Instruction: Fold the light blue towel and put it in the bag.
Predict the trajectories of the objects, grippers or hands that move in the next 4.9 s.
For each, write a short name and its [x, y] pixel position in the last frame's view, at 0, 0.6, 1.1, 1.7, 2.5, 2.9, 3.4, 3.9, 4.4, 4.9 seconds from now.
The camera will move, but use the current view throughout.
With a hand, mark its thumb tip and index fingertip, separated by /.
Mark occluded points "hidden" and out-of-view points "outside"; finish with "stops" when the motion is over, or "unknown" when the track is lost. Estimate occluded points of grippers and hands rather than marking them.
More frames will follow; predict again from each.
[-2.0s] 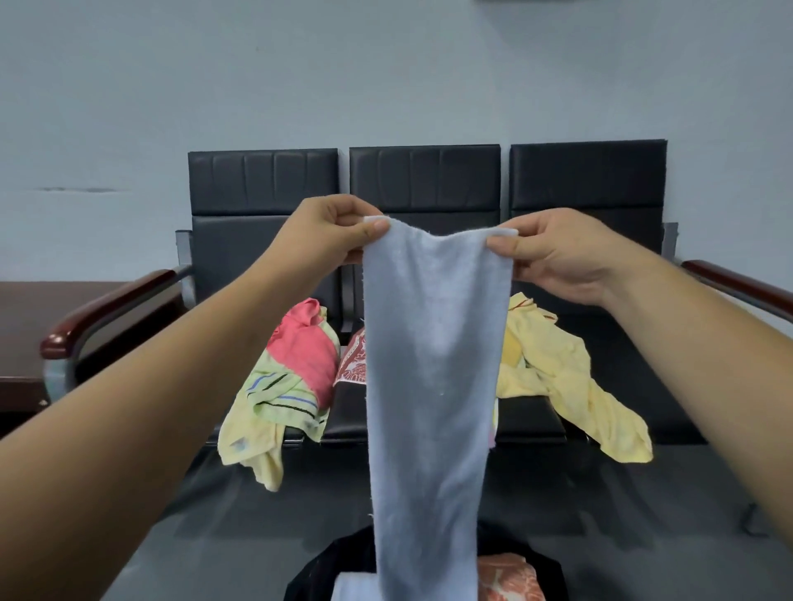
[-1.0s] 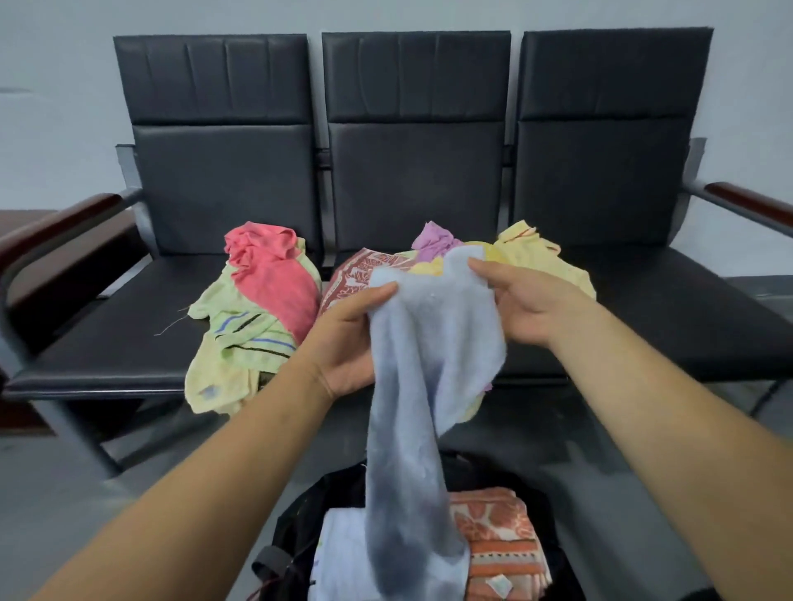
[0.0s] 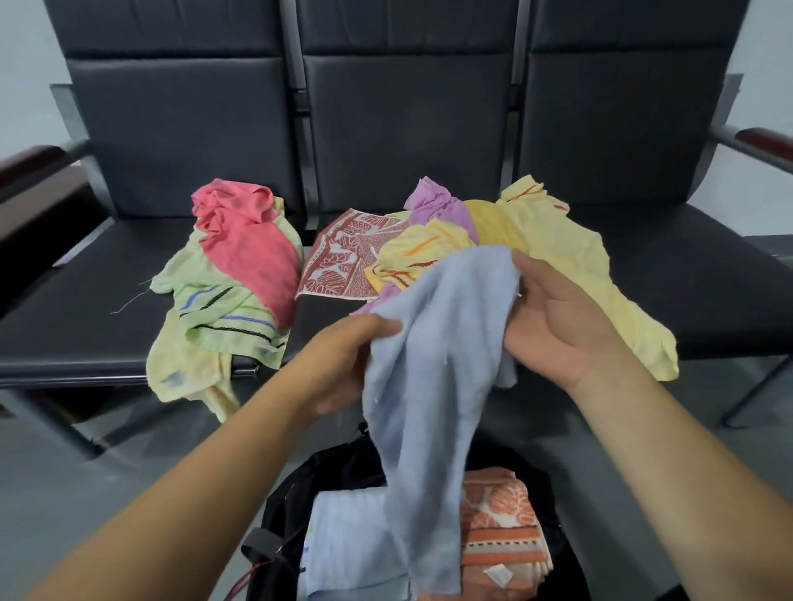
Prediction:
light blue towel: [434, 390] [427, 377] [433, 380] [423, 333] [420, 321] [412, 386] [418, 375] [422, 398] [412, 354] [418, 354]
left hand: [405, 336]/[425, 332] [400, 356]/[404, 354] [386, 308]/[391, 277] [341, 269]/[360, 243] [323, 243]/[341, 223] [356, 299]/[350, 256] [369, 332]/[381, 331] [375, 322]/[380, 295] [371, 304]/[366, 301] [367, 328]/[365, 323]
right hand: [502, 256]/[466, 256] [452, 305]/[444, 304] [484, 273]/[470, 260] [494, 249]/[488, 233] [510, 230]/[505, 210] [453, 312]/[466, 250] [460, 337]/[445, 322] [460, 286]/[464, 287] [460, 313]/[463, 298] [457, 336]/[461, 309]

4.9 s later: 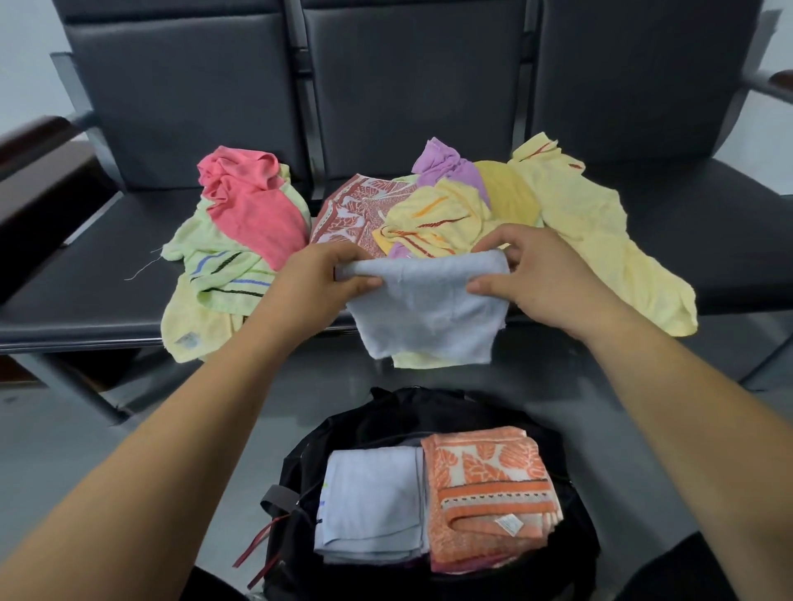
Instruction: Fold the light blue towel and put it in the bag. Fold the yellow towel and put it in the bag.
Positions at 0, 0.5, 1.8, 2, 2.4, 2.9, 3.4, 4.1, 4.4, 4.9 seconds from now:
light blue towel: [428, 307] [409, 340] [368, 491] [368, 465] stops
yellow towel with red and orange stripes: [436, 221] [436, 221] [436, 221] [436, 221] [436, 221] [440, 224] [457, 220] [463, 204] [408, 236] [409, 337]
left hand: [376, 278]/[373, 273] [366, 281]/[361, 267] [336, 428]/[322, 428] [331, 407]/[327, 416] [368, 299]/[374, 305] [422, 257]/[427, 239] [432, 176]/[432, 186] [362, 203]/[355, 220] [280, 69]/[309, 130] [254, 251]/[222, 245]
right hand: [467, 284]/[471, 257] [457, 300]/[458, 256] [410, 434]/[424, 429] [427, 410]/[429, 414] [442, 310]/[437, 318] [453, 267]/[453, 239] [477, 171]/[470, 181] outside [595, 65]/[574, 75] [639, 79]/[628, 104]

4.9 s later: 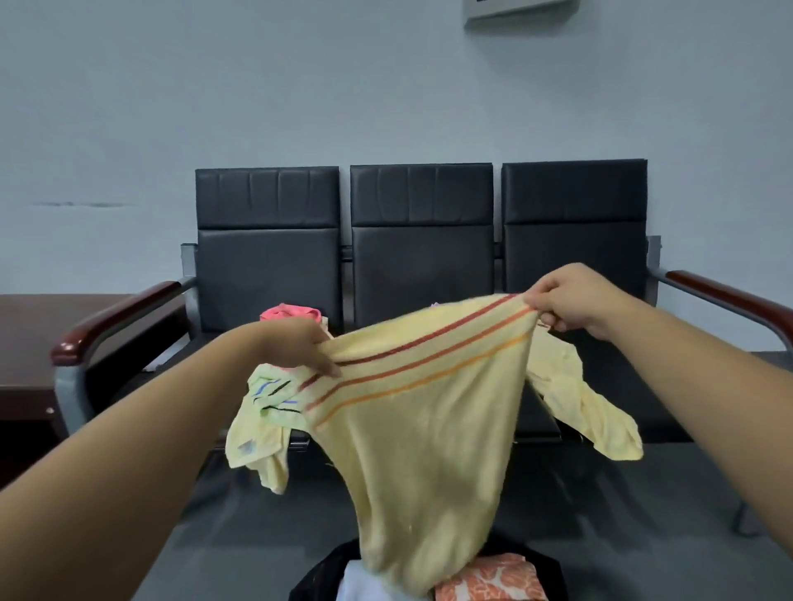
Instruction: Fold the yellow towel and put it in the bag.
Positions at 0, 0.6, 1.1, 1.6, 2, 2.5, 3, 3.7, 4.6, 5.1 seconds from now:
yellow towel with red and orange stripes: [424, 427] [420, 421] [447, 402] [451, 403] [441, 405] [450, 350] [462, 372] [438, 395] [432, 420] [438, 446]
left hand: [340, 372]/[324, 369] [345, 286]/[353, 292] [345, 252]/[354, 252] [430, 268]/[431, 272] [443, 278]/[437, 290] [407, 202]/[415, 210] [405, 224]/[406, 227] [430, 257]/[427, 256] [394, 337]/[419, 334] [432, 420]/[437, 410]
right hand: [529, 300]/[526, 310] [512, 320]/[507, 325] [539, 252]/[537, 257] [498, 258]/[485, 249] [448, 276]/[459, 292] [510, 186]/[500, 187] [507, 226]/[515, 223] [445, 280]/[441, 279] [457, 351]/[431, 368] [443, 374]/[432, 377]

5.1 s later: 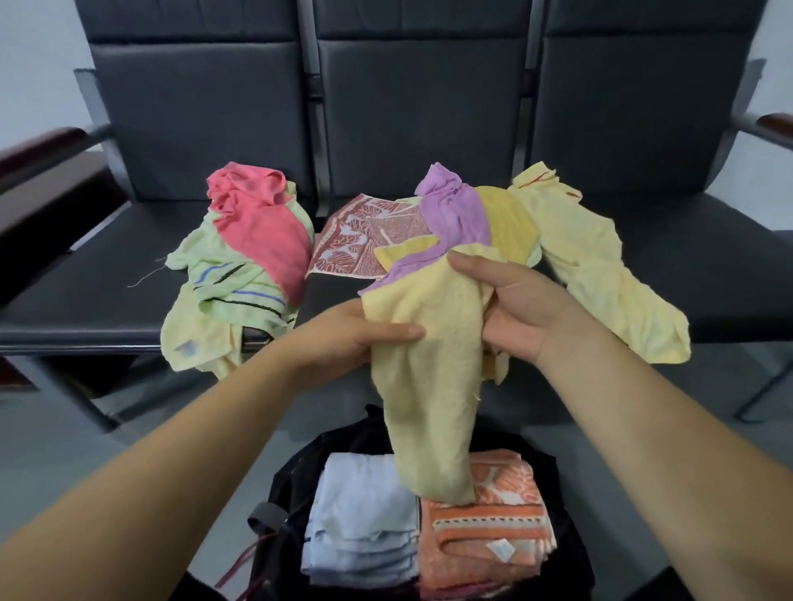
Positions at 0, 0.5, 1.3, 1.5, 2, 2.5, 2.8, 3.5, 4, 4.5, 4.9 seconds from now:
yellow towel with red and orange stripes: [430, 366] [382, 336] [416, 336] [430, 330] [434, 333] [430, 332] [424, 332] [416, 321] [423, 318] [413, 344] [447, 339]
left hand: [422, 332]/[431, 315] [365, 255]/[387, 249] [350, 253]/[364, 260] [356, 250]/[369, 255] [365, 254]/[378, 253] [366, 255]/[361, 265] [372, 253]/[379, 251] [359, 251]/[365, 220] [369, 256]/[361, 188] [392, 308]/[388, 263] [396, 295]/[418, 302]
right hand: [442, 264]/[426, 266] [455, 267]/[436, 265] [490, 240]/[489, 237] [496, 237]/[486, 239] [498, 246]/[498, 247] [507, 238]/[504, 237] [503, 242]/[506, 242] [494, 270]/[498, 236] [487, 259]/[471, 246] [468, 249]/[457, 246] [494, 244]/[479, 244]

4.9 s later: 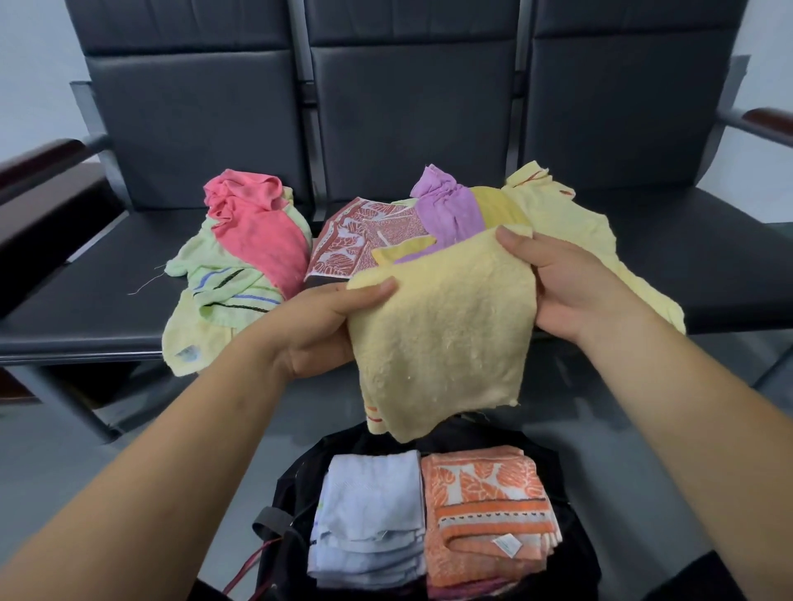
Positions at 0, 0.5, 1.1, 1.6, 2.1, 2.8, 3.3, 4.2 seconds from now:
yellow towel with red and orange stripes: [446, 332] [377, 344] [431, 368] [446, 334] [461, 351] [511, 403] [534, 419] [496, 524]
left hand: [395, 290]/[417, 297] [357, 245]/[382, 254] [360, 251]/[381, 269] [374, 283]/[396, 282] [409, 317]/[414, 313] [467, 360]/[457, 352] [501, 403]/[492, 392] [469, 515]/[437, 474]
right hand: [490, 238]/[475, 239] [417, 310]/[406, 296] [488, 246]/[450, 267] [468, 301]/[452, 295] [488, 312]/[484, 287] [555, 347]/[545, 351] [579, 415]/[577, 397] [524, 506]/[538, 468]

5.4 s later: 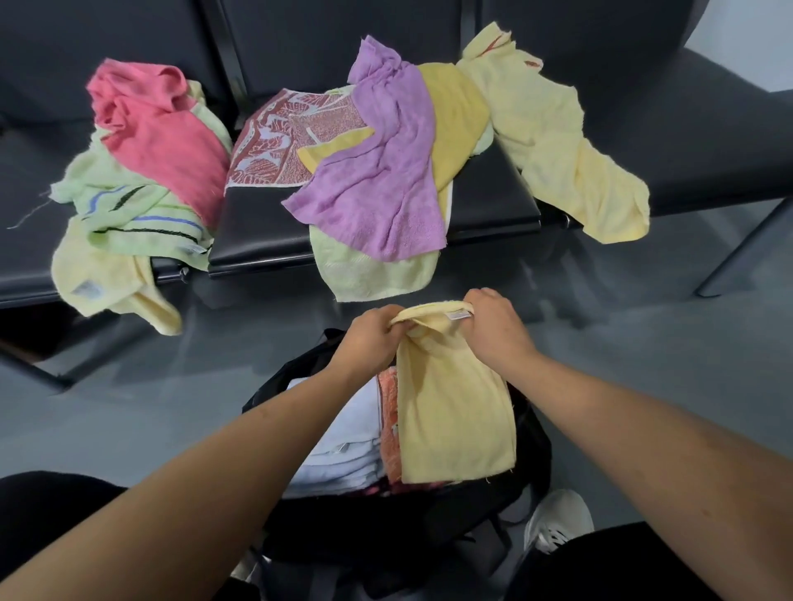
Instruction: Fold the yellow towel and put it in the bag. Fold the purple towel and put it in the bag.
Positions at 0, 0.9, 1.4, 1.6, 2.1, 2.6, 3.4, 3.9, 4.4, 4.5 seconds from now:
yellow towel with red and orange stripes: [454, 399] [453, 437] [456, 415] [451, 425] [448, 419] stops
purple towel: [382, 167] [382, 167] [382, 167] [382, 167] [382, 167] [382, 172] [359, 169] [368, 178] [340, 74] outside
left hand: [408, 316]/[413, 327] [414, 402]/[393, 389] [416, 380]/[404, 379] [405, 368]/[385, 351] [341, 226]/[345, 213] [322, 222]/[326, 216] [323, 167]/[304, 192] [267, 222]/[240, 241] outside/[127, 58] outside
right hand: [474, 318]/[469, 317] [473, 405]/[503, 384] [484, 376]/[491, 368] [479, 366]/[496, 342] [415, 228]/[427, 208] [422, 228]/[429, 227] [386, 212]/[409, 194] [521, 171]/[494, 156] outside outside

